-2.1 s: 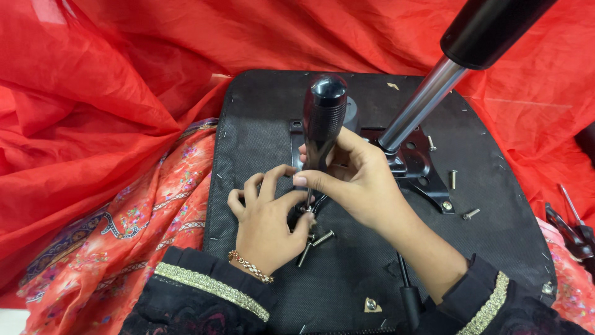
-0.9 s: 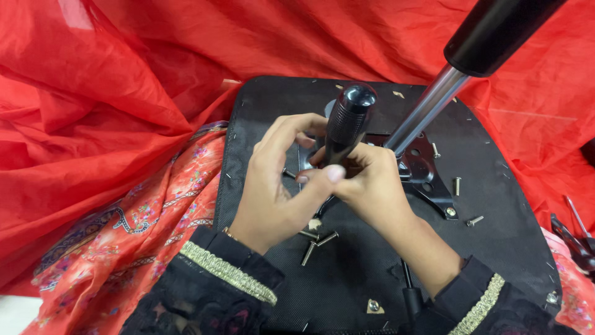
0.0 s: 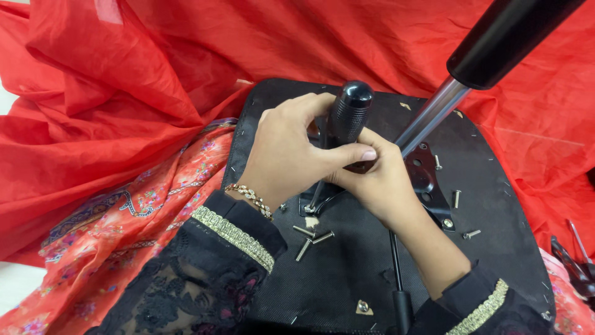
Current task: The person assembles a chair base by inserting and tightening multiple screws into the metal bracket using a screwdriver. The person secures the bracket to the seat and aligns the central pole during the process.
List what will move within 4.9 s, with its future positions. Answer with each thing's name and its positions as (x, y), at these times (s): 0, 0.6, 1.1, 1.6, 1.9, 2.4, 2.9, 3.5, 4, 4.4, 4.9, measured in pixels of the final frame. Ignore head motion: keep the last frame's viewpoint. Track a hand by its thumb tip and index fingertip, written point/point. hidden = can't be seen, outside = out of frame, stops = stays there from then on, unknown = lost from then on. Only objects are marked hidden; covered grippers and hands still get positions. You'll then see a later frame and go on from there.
black-handled screwdriver: (340, 137) (342, 136) (347, 135) (345, 124) (355, 132) (349, 132) (352, 132) (359, 128) (359, 129) (364, 136) (346, 132)
left hand: (375, 152)/(347, 115) (361, 155)/(342, 121) (360, 166)/(350, 111) (346, 146)/(335, 118) (362, 153)/(355, 125) (365, 150)/(352, 115) (363, 161)/(343, 141) (355, 143)/(351, 129) (349, 141)/(350, 119) (367, 160)/(359, 138) (360, 172)/(344, 138)
right hand: (320, 170)/(325, 137) (326, 171)/(327, 149) (326, 169)/(325, 146) (337, 163)/(328, 137) (329, 170)/(326, 152) (330, 170)/(332, 141) (333, 170)/(333, 151) (335, 168)/(329, 144) (337, 164)/(330, 144) (327, 171)/(336, 145) (327, 180)/(329, 178)

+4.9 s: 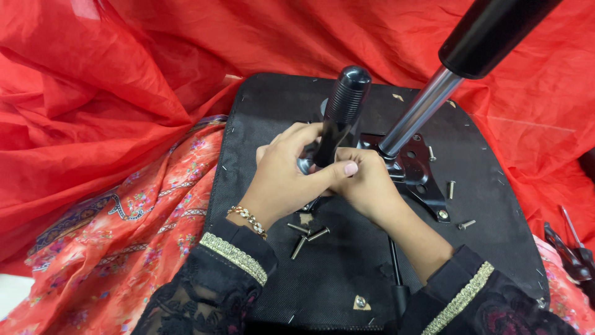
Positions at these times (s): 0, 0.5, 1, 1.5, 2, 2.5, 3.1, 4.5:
black-handled screwdriver: (336, 128) (334, 124) (346, 127) (337, 128) (328, 131) (329, 124) (322, 125) (339, 135)
left hand: (351, 168)/(334, 135) (324, 159)/(320, 133) (348, 178)/(329, 142) (332, 164)/(336, 138) (337, 163)/(323, 144) (332, 170)/(335, 150) (320, 159)/(327, 130) (333, 163)/(326, 138)
right hand: (319, 178)/(321, 175) (312, 182)/(309, 181) (320, 185)/(318, 179) (317, 171)/(312, 141) (337, 138)/(349, 72) (311, 133)/(368, 83) (389, 149)/(387, 122) (430, 189)/(415, 172)

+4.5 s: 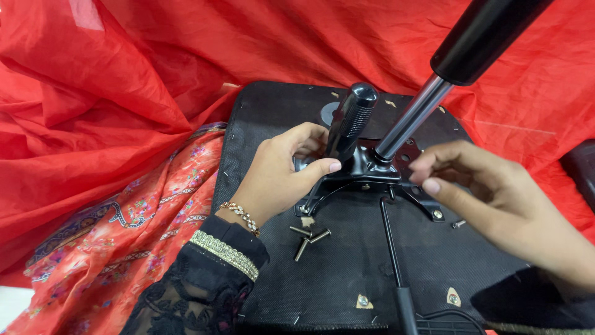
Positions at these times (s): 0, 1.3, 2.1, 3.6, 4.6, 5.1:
black-handled screwdriver: (343, 137) (334, 136) (330, 138) (341, 134) (348, 137) (349, 130)
left hand: (338, 164)/(329, 140) (325, 149)/(334, 130) (307, 214)/(304, 206) (307, 212)/(300, 207) (306, 211)/(303, 205) (308, 211)/(305, 205)
right hand: (433, 187)/(418, 171) (345, 132)/(322, 98) (327, 103)/(327, 95) (345, 103)/(326, 82) (333, 111)/(355, 106) (365, 100)/(336, 98)

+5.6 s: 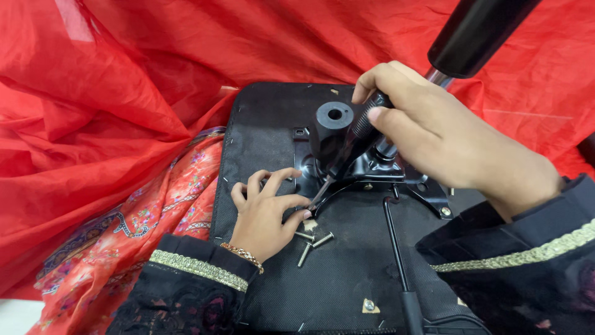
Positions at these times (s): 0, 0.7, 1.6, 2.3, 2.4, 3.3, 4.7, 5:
black-handled screwdriver: (355, 140) (347, 137) (351, 140) (353, 147) (351, 148) (382, 152) (346, 72) (346, 77)
silver screw: hidden hidden hidden hidden hidden (263, 186) hidden (300, 124)
left hand: (307, 217)/(307, 209) (303, 216)/(308, 209) (304, 214)/(313, 209) (298, 201)/(302, 183) (295, 198)/(299, 181) (269, 190)/(265, 180) (300, 133)/(305, 130) (304, 127)/(299, 118)
right hand: (372, 109)/(352, 94) (361, 107)/(352, 97) (373, 105)/(347, 86) (369, 117)/(349, 100) (371, 121)/(347, 100) (387, 137)/(389, 132) (338, 70)/(356, 51) (336, 74)/(356, 55)

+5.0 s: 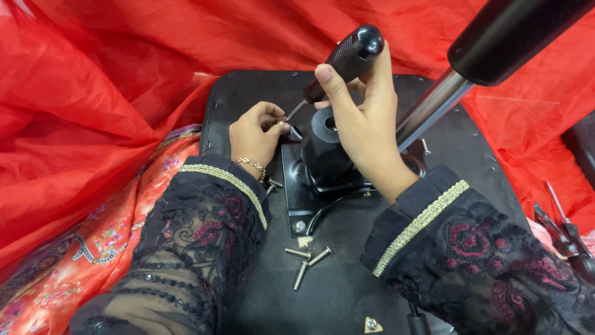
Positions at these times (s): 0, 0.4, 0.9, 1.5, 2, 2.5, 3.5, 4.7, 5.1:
black-handled screwdriver: (335, 73) (339, 72) (346, 73) (354, 69) (347, 70) (325, 54) (310, 44) (300, 45) (304, 46)
silver screw: (282, 122) (289, 129) (287, 127) (288, 127) (289, 129) (291, 132) (290, 134) (287, 133) (284, 138)
left hand: (287, 125)/(280, 115) (297, 131)/(287, 126) (292, 130)/(284, 123) (287, 133)/(283, 119) (291, 133)/(288, 127) (297, 135)/(290, 125) (297, 140)/(284, 119) (290, 138)/(286, 128) (293, 104)/(285, 70)
right hand: (323, 71)/(346, 47) (324, 69)/(348, 50) (337, 62)/(354, 48) (349, 58)/(366, 43) (340, 58)/(357, 45) (318, 41)/(325, 26) (296, 27)/(316, 4) (262, 55)/(305, 14) (262, 49)/(306, 32)

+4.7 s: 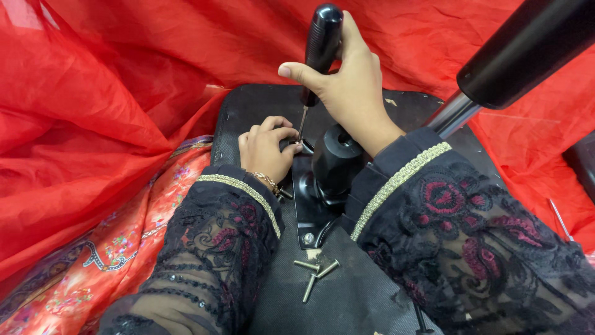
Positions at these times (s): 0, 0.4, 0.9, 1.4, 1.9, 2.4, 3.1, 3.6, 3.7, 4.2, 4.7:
black-handled screwdriver: (317, 61) (319, 62) (309, 58) (305, 57) (310, 62) (315, 64) (319, 65) (315, 64) (311, 63) (307, 63) (322, 67)
left hand: (300, 148)/(296, 138) (306, 116)/(300, 83) (312, 87)/(316, 79) (309, 87)/(303, 79) (312, 96)/(314, 90) (318, 97)/(316, 89) (306, 92)/(307, 88) (312, 97)/(299, 80) (309, 90)/(303, 83) (310, 97)/(308, 81) (318, 92)/(315, 82)
right hand: (281, 70)/(322, 34) (281, 63)/(322, 50) (296, 79)/(296, 57) (297, 83)/(304, 54) (292, 82)/(305, 66) (294, 79)/(308, 64) (299, 78)/(318, 65) (297, 80)/(311, 63) (294, 79)/(312, 64) (296, 85)/(314, 66) (292, 81)/(316, 72)

